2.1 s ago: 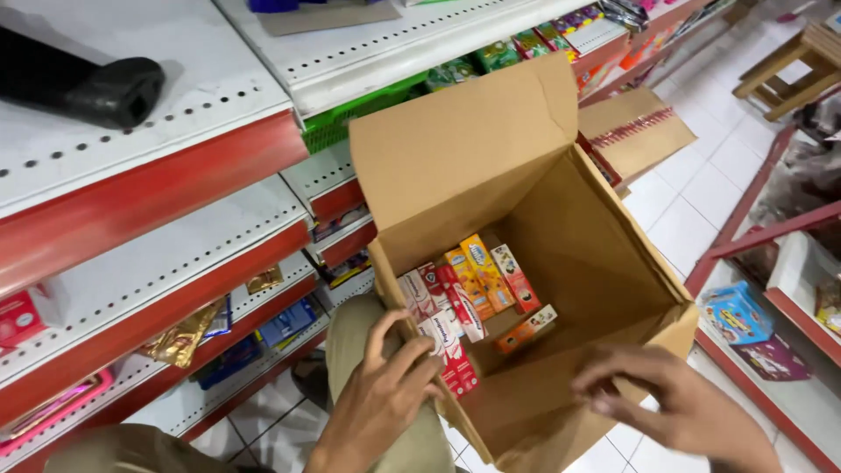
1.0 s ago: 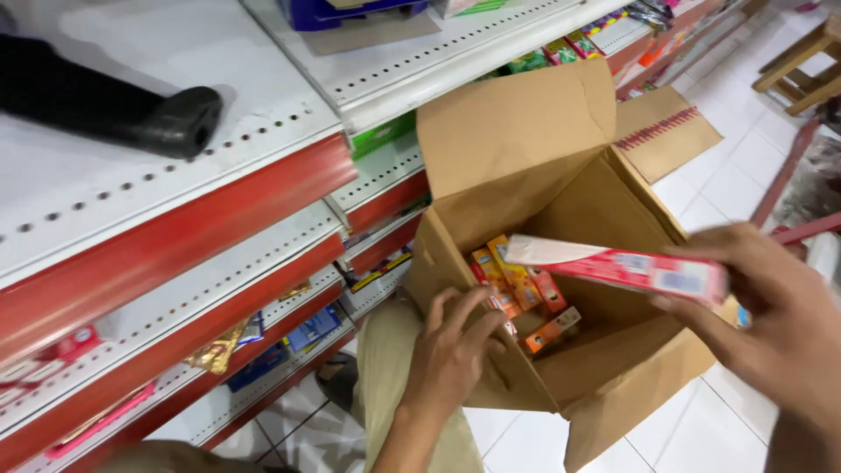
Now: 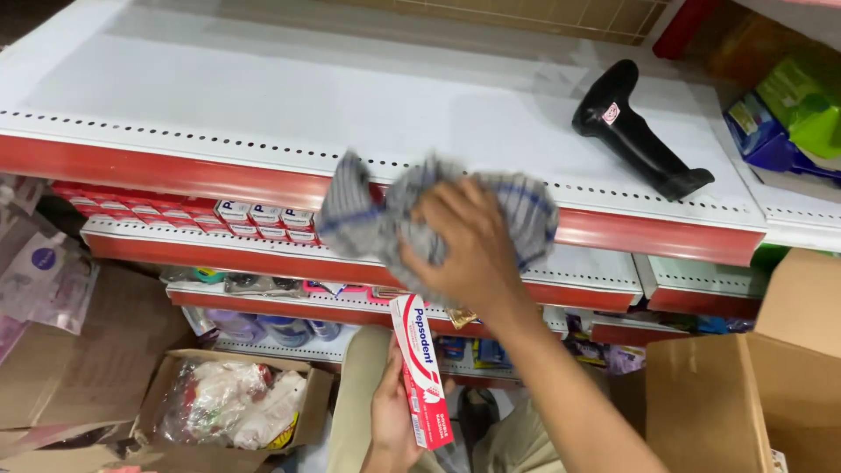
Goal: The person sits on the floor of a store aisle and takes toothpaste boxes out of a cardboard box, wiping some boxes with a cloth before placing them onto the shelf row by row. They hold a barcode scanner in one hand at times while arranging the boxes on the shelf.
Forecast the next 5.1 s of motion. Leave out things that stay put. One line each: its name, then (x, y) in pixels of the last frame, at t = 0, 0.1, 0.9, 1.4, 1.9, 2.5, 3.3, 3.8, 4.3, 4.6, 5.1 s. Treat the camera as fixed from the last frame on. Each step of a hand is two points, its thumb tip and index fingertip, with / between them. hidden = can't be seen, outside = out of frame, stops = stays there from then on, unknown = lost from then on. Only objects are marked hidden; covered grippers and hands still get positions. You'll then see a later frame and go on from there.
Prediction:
red and white Pepsodent toothpaste box: (420, 371) (426, 397) (421, 350) (431, 318) (447, 361) (448, 365) (466, 317) (461, 336) (471, 378) (468, 381) (477, 335)
grey and blue checked cloth: (434, 221) (423, 315) (443, 419) (448, 383) (491, 403) (481, 258) (461, 111) stops
black barcode scanner: (633, 134) (633, 134) (633, 134) (633, 134) (633, 134) (633, 134) (628, 137) (597, 402) (570, 420) (572, 412) (664, 155)
left hand: (392, 356)/(411, 334) (392, 356)/(414, 346) (426, 371)/(429, 357) (433, 341)/(452, 327) (424, 327)/(456, 329) (431, 336)/(458, 336) (450, 334)/(464, 334) (438, 339)/(473, 346) (453, 360)/(470, 379) (452, 363)/(468, 383) (457, 367)/(475, 326)
right hand: (402, 241)/(415, 214) (411, 320)/(418, 282) (473, 419)/(474, 396) (472, 379)/(474, 352) (511, 401)/(512, 366) (491, 251)/(499, 211) (608, 175)/(641, 115) (594, 442)/(592, 400) (584, 464)/(585, 398) (589, 459)/(584, 398) (643, 194)/(682, 140)

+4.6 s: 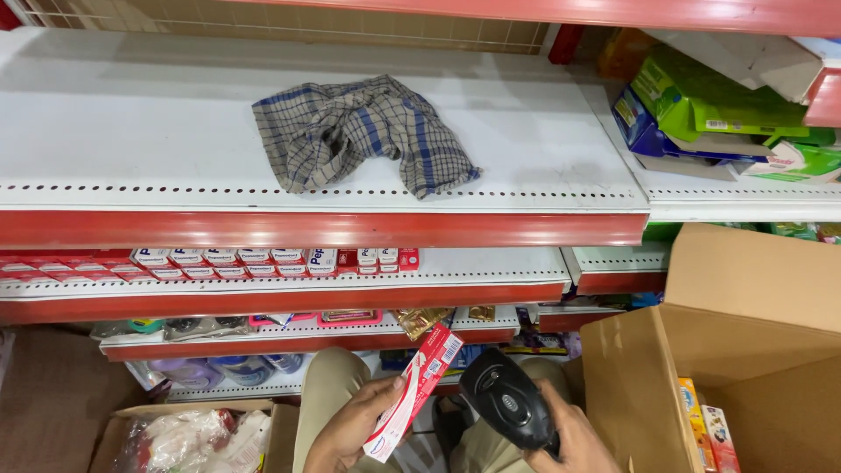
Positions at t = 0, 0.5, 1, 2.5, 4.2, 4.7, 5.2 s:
red and white Pepsodent toothpaste box: (414, 392) (423, 344) (428, 315) (473, 281) (432, 260) stops
black barcode scanner: (513, 405) (543, 158) (528, 140) stops
left hand: (398, 376)/(417, 394) (409, 379)/(423, 336) (437, 343)/(419, 316) (434, 283)/(423, 271) (585, 354)/(557, 331) (628, 434)/(596, 349) (581, 416)/(559, 343)
right hand: (534, 447)/(525, 389) (536, 193)/(562, 143) (488, 277)/(498, 243) (475, 304)/(478, 268) unknown

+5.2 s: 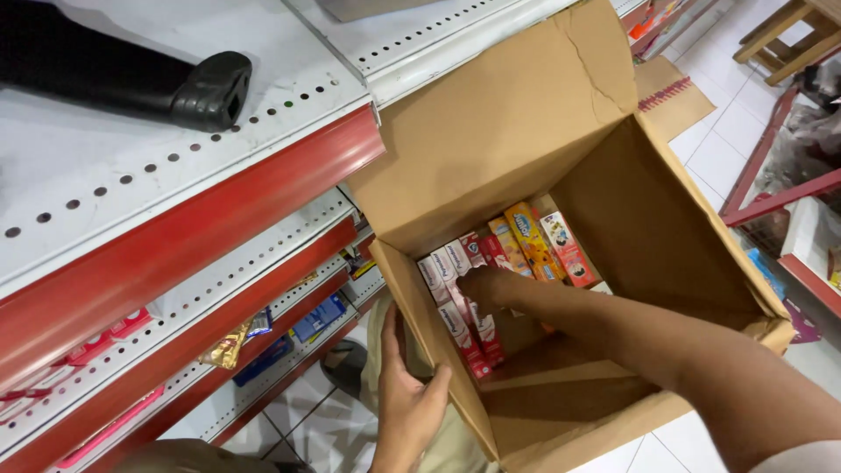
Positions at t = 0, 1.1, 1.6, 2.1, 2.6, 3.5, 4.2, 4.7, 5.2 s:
red and white Pepsodent toothpaste box: (481, 326) outside (190, 424) (195, 464) outside (173, 440) (214, 399) (198, 434) outside
grey and blue checked cloth: hidden hidden hidden hidden outside outside outside outside (296, 398)
left hand: (443, 365)/(389, 302) outside/(278, 440) (154, 426)/(187, 395) outside/(176, 436) outside/(132, 458) (166, 470)/(164, 431) (243, 438)/(220, 414) (214, 423)/(227, 396) (242, 429)/(251, 399)
right hand: (479, 315)/(464, 292) outside/(307, 469) unknown

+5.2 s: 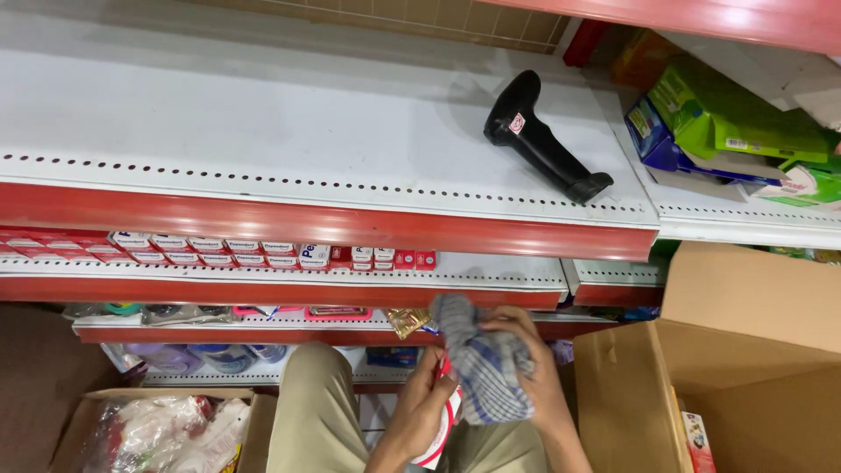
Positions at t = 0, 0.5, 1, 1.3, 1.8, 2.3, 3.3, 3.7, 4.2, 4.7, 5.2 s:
red and white Pepsodent toothpaste box: (440, 414) (402, 364) (410, 371) (422, 348) (407, 356) (416, 352) (410, 364) (409, 347) (422, 323) (427, 322) (432, 317)
grey and blue checked cloth: (484, 365) (449, 310) (330, 117) stops
black barcode scanner: (540, 139) (540, 139) (540, 139) (550, 149) (553, 396) (525, 433) (491, 422) (579, 178) (522, 128) stops
left hand: (440, 358)/(445, 346) (366, 349)/(389, 326) (393, 361)/(389, 325) (406, 350)/(403, 335) (372, 333)/(397, 321) (405, 347)/(403, 330) (411, 361)/(403, 350) (421, 354)/(415, 312) (424, 318)/(414, 286) (426, 330)/(410, 298) (422, 320)/(404, 287)
right hand: (497, 357)/(498, 325) (455, 330)/(459, 295) (456, 136)/(495, 80) (548, 193)/(572, 133) (537, 433)/(530, 389) outside/(511, 432) (501, 461)/(504, 400) (566, 233)/(604, 170) (516, 167)/(532, 120) (419, 414)/(424, 358) (480, 360)/(458, 342)

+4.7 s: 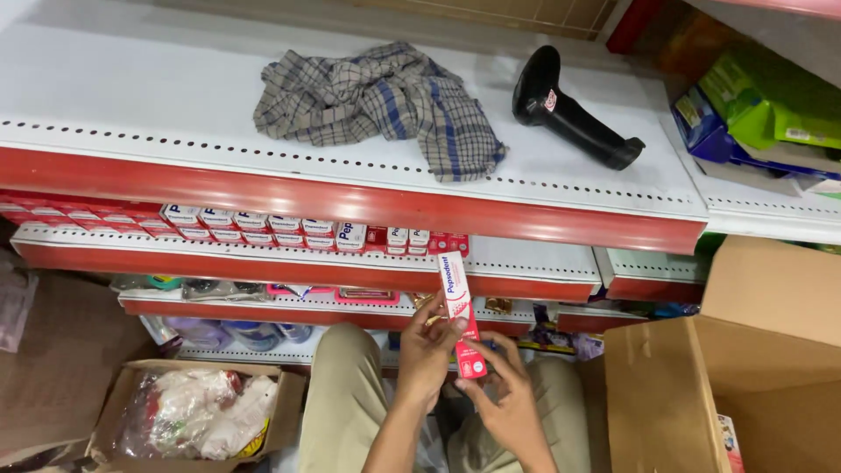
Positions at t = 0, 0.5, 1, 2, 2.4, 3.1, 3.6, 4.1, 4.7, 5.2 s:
red and white Pepsodent toothpaste box: (461, 315) (466, 309) (487, 288) (461, 276) (515, 296) (452, 262) (459, 258) (457, 259) hidden hidden
left hand: (460, 323)/(444, 292) (458, 312)/(440, 281) (457, 314)/(432, 294) (458, 330)/(475, 301) (456, 317)/(437, 279) (452, 287)/(443, 273) (405, 270)/(411, 242) (406, 269)/(421, 248) outside/(772, 470) outside
right hand: (454, 402)/(459, 349) (513, 353)/(490, 336) (544, 287)/(516, 279) (477, 292)/(476, 259) (567, 277)/(553, 275) (466, 276)/(468, 244) (441, 267)/(448, 242) (451, 274)/(461, 246) outside (656, 439)/(637, 419)

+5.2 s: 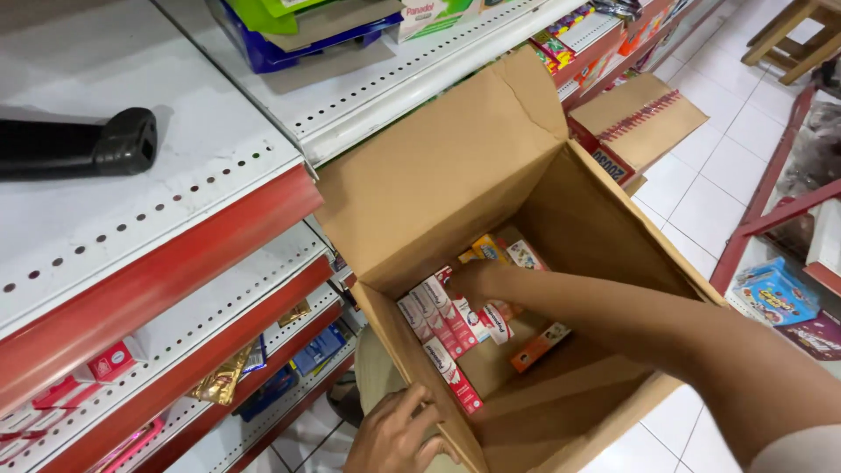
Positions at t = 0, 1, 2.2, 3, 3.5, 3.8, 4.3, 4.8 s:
red and white Pepsodent toothpaste box: (490, 315) (561, 239) (150, 445) (251, 472) outside outside outside outside
grey and blue checked cloth: outside outside outside (130, 446) outside outside (269, 471) outside
left hand: (443, 443)/(433, 418) (466, 412)/(433, 357) outside (191, 463)/(202, 436) outside/(196, 449) outside outside outside
right hand: (476, 311)/(459, 304) (572, 229)/(561, 201) outside outside outside outside outside/(281, 451) outside

